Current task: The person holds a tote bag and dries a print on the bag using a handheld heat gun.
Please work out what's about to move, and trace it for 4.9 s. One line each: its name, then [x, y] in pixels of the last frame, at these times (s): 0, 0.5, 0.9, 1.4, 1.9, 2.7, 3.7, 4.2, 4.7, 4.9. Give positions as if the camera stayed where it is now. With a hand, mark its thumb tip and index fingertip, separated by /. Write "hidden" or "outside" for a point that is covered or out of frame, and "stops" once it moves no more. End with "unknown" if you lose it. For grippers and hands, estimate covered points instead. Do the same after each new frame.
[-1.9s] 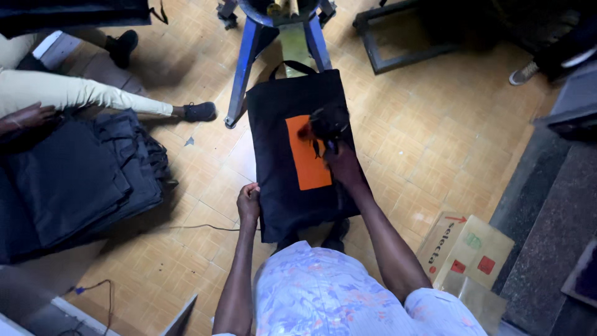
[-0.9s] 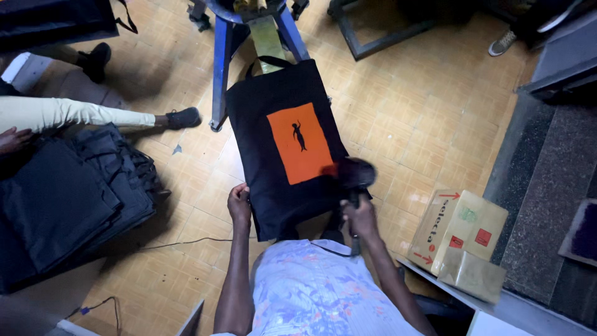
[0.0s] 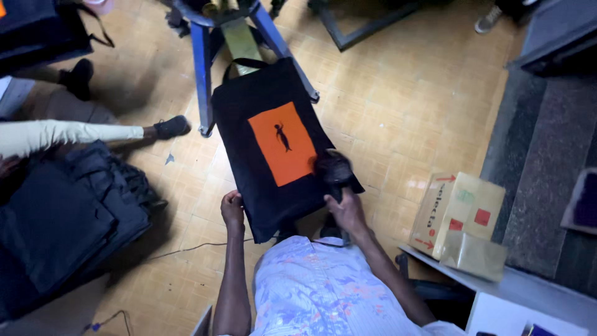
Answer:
black handheld heat gun: [333, 170] [312, 168] [264, 192] [289, 186] [290, 181] [296, 145] [282, 103] [275, 112] [279, 149] [251, 155]
left hand: [239, 192]/[238, 190] [306, 202]/[296, 188] [293, 212]/[291, 204] [306, 201]/[304, 202] [309, 196]/[307, 199] [317, 165]/[315, 165] [305, 123]/[303, 125] [297, 126]/[292, 128] [295, 173]/[293, 173] [275, 170]/[271, 172]
right hand: [328, 194]/[337, 193] [310, 198]/[323, 200] [341, 163]/[348, 156] [343, 161]/[342, 161] [349, 154]/[350, 152] stops

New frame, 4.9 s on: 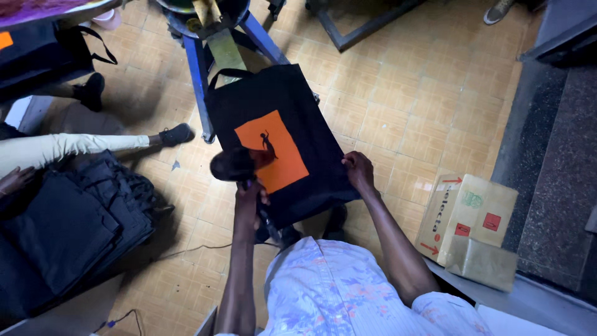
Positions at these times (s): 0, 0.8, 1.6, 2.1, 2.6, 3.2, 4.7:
black handheld heat gun: [237, 166] [267, 148] [245, 199] [342, 166] [299, 203] [321, 176] [308, 197]
black tote bag with orange print: [278, 147] [275, 151] [268, 153] [268, 155] [268, 151] [267, 154] [131, 181]
rotary screen printing press: [207, 13] [207, 13] [207, 13] [207, 13] [207, 13] [207, 13] outside
left hand: [261, 180]/[257, 181] [286, 168]/[285, 173] [261, 214]/[261, 214] [333, 217]/[330, 200] [264, 180]/[248, 168] [263, 190]/[246, 182] [260, 199]/[238, 193]
right hand: [341, 159]/[344, 156] [342, 160]/[341, 162] [285, 210]/[285, 199] [323, 193]/[324, 182] [304, 224]/[311, 226] [317, 198]/[323, 205] [310, 217]/[321, 221]

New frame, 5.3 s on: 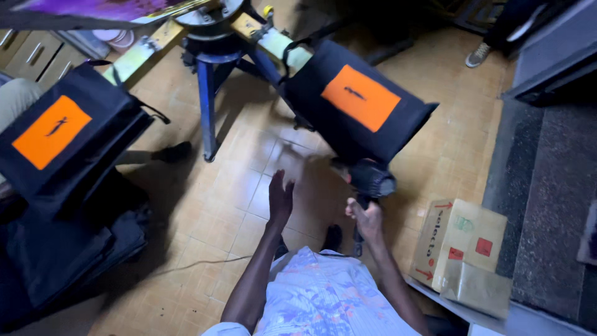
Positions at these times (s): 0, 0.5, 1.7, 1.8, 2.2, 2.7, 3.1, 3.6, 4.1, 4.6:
black handheld heat gun: [368, 179] [350, 180] [258, 179] [242, 188] [238, 163] [219, 138] [247, 125] [280, 168] [274, 207] [286, 193]
black tote bag with orange print: [359, 101] [298, 151] [240, 175] [238, 173] [233, 176] stops
left hand: [293, 179]/[283, 171] [281, 184]/[282, 187] [210, 223]/[211, 224] stops
right hand: [349, 199]/[350, 208] [341, 201]/[347, 207] [253, 202]/[266, 202] [240, 210]/[250, 206] [233, 187]/[245, 184] [216, 162]/[231, 161] [243, 151]/[252, 148] [272, 194]/[283, 182] [272, 230]/[282, 222] [278, 216]/[290, 216]

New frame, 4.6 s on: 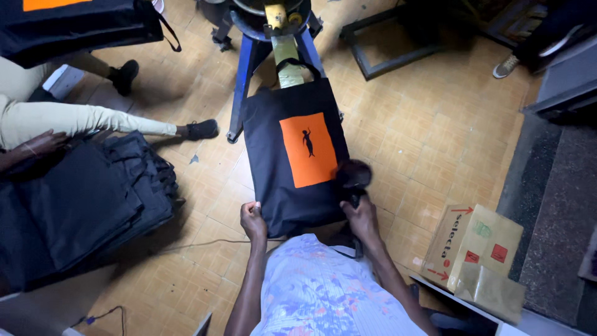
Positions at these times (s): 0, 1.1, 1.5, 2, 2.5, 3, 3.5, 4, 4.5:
black handheld heat gun: [353, 177] [308, 103] [347, 119] [329, 189] [344, 183] [329, 130] [331, 106] [364, 161] [347, 172]
black tote bag with orange print: [298, 156] [302, 158] [309, 158] [310, 159] [311, 152] [312, 155] [305, 156] [313, 156] [310, 156]
left hand: [257, 202]/[256, 203] [259, 204]/[259, 205] [263, 207]/[261, 207] [268, 199]/[263, 203] [305, 185]/[294, 170] [322, 207]/[309, 182] [318, 205]/[306, 182] [313, 191]/[297, 170] [306, 181]/[291, 161]
right hand: [343, 200]/[352, 201] [302, 130]/[311, 126] [339, 143]/[350, 143] [331, 210]/[339, 199] [342, 205]/[350, 199] [320, 154]/[330, 151] [324, 134]/[330, 127] [360, 188]/[366, 173] [344, 200]/[351, 187]

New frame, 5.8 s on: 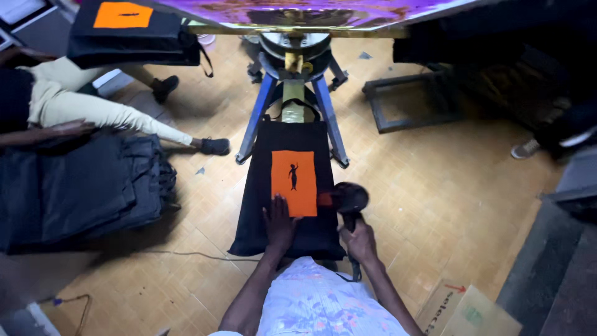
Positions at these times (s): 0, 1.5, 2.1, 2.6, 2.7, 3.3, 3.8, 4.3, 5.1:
black handheld heat gun: [347, 199] [318, 207] [284, 220] [282, 206] [278, 206] [283, 171] [277, 155] [306, 150] [346, 227]
left hand: [303, 215]/[285, 197] [269, 205]/[253, 195] [247, 210]/[246, 212] [241, 206]/[243, 209] [242, 206]/[244, 209] [226, 215]/[243, 224] [209, 221]/[214, 227] [208, 225]/[207, 236] [277, 212]/[279, 219]
right hand: [340, 223]/[347, 221] [309, 232]/[318, 224] [276, 246]/[288, 233] [270, 232]/[282, 232] [269, 233]/[280, 233] [272, 198]/[284, 193] [265, 180]/[281, 173] [294, 175]/[303, 163] [326, 243]/[332, 244]

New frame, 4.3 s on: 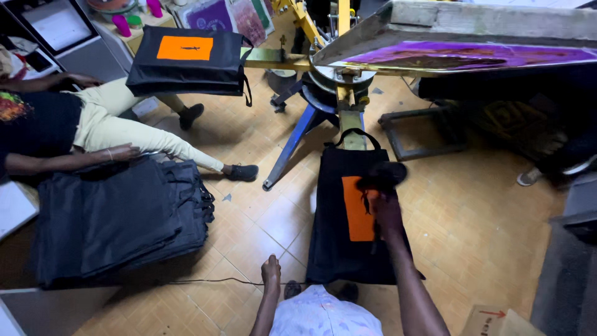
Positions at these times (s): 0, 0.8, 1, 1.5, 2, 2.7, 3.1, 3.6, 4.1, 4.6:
black handheld heat gun: [385, 176] [429, 250] [442, 253] [448, 251] [465, 256] [474, 262] [475, 260] [419, 231] [364, 227] [375, 226]
black tote bag with orange print: [360, 215] [360, 211] [361, 213] [367, 211] [367, 211] [367, 211] [367, 211] [367, 211] [367, 211] [373, 213]
left hand: [272, 252]/[274, 263] [354, 237]/[354, 244] [360, 241]/[357, 242] [379, 251]/[367, 237] [381, 216]/[365, 198] [377, 195]/[365, 176] [390, 219]/[375, 198] [432, 258]/[415, 251] [376, 242]/[374, 244] [389, 244]/[383, 248]
right hand: [376, 200]/[380, 189] [412, 266]/[415, 268] [425, 269]/[428, 273] [437, 268]/[439, 274] [456, 273]/[459, 276] [465, 278]/[466, 283] [464, 276]/[466, 280] [424, 260]/[425, 250] [392, 229]/[384, 238] [401, 231]/[396, 232]

